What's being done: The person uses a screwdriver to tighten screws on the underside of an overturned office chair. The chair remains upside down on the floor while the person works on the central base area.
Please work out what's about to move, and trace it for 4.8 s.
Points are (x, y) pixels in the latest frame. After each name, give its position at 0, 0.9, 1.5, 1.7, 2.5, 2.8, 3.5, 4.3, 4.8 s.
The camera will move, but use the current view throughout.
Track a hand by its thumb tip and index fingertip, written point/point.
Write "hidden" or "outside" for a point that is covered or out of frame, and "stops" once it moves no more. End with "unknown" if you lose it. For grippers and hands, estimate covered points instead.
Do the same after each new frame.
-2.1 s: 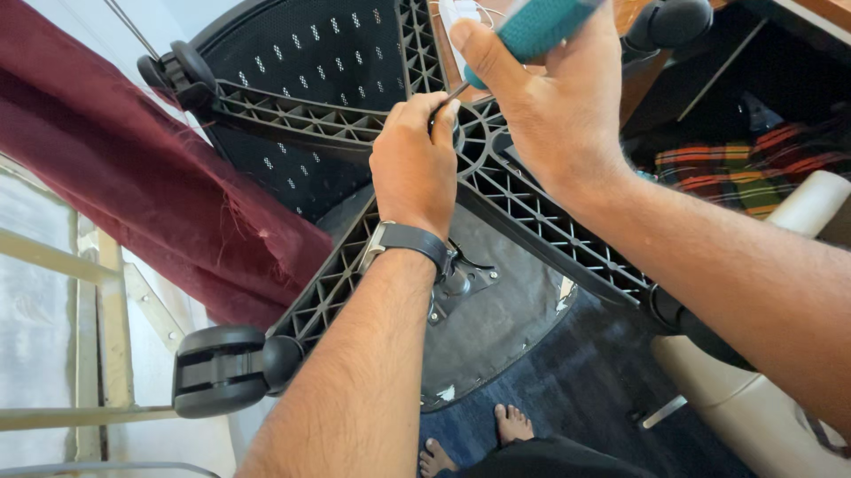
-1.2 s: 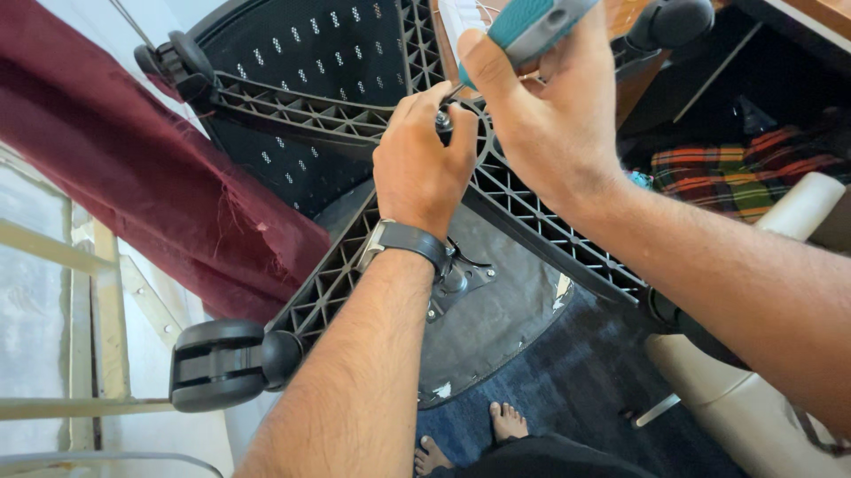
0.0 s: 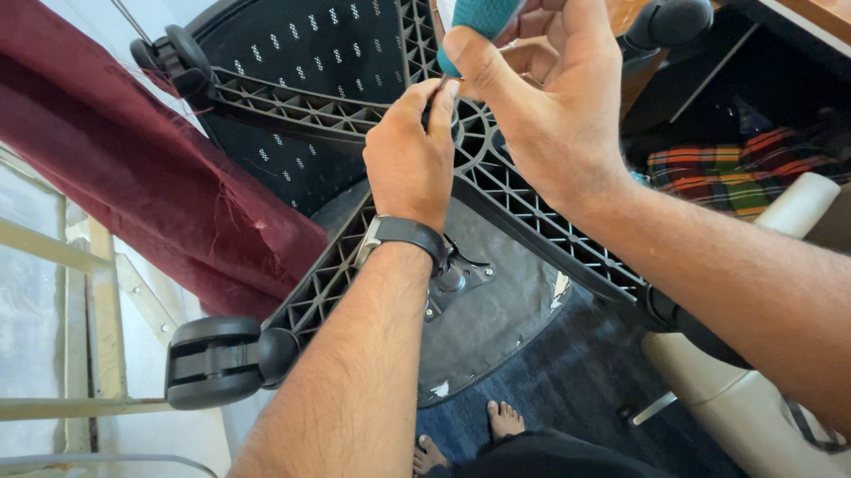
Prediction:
teal and grey screwdriver: (471, 29) (482, 24) (507, 39) (500, 26) (474, 31) (489, 25) (499, 37) (490, 45) (479, 37)
right hand: (462, 39)/(498, 3) (491, 41)/outside (487, 57)/(512, 2) (490, 43)/outside (487, 61)/(498, 6) (460, 58)/outside (518, 20)/outside (502, 27)/outside (501, 38)/outside

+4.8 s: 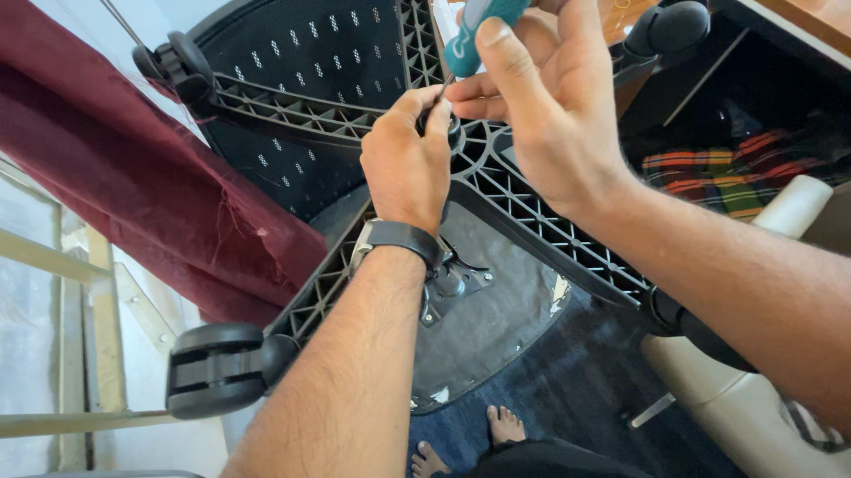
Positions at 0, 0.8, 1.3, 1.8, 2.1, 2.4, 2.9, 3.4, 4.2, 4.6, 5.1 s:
teal and grey screwdriver: (471, 42) (453, 47) (477, 39) (469, 30) (479, 39) (491, 40) (493, 38) (484, 37) (498, 35) (472, 57) (501, 46)
left hand: (442, 100)/(436, 85) (442, 110)/(433, 105) (445, 105)/(442, 82) (444, 97)/(437, 89) (449, 103)/(440, 98) (452, 103)/(437, 107) (451, 103)/(430, 105) (448, 103)/(427, 88) (452, 104)/(438, 96) (448, 101)/(433, 86) (456, 106)/(440, 99)
right hand: (493, 43)/outside (439, 89)/(478, 21) (467, 62)/(489, 23) (486, 35)/outside (479, 33)/(496, 12) (510, 19)/outside (510, 14)/outside (507, 24)/outside (486, 40)/outside (475, 74)/(489, 38) (489, 57)/(522, 4)

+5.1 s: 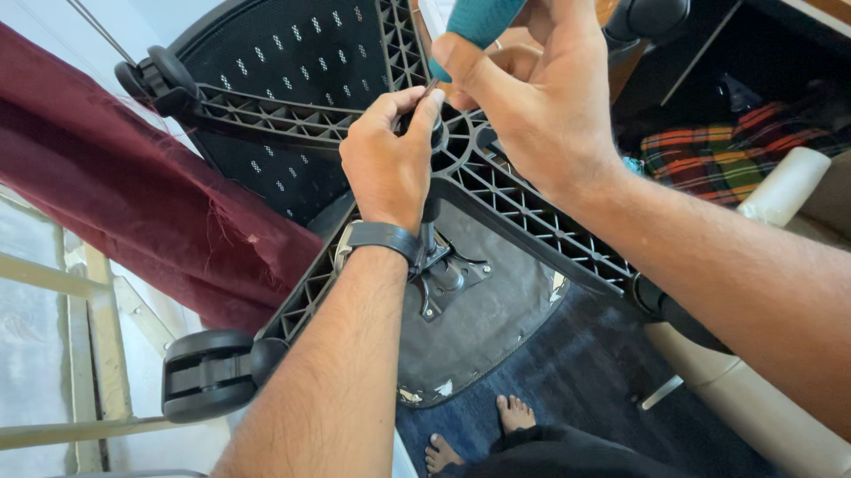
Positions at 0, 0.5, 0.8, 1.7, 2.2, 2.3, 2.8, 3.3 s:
teal and grey screwdriver: (463, 37) (470, 31) (468, 41) (455, 46) stops
right hand: (451, 50)/outside (447, 44)/outside (467, 19)/outside (473, 35)/(483, 3) (460, 27)/outside (473, 35)/(480, 6) (467, 26)/outside (463, 26)/outside

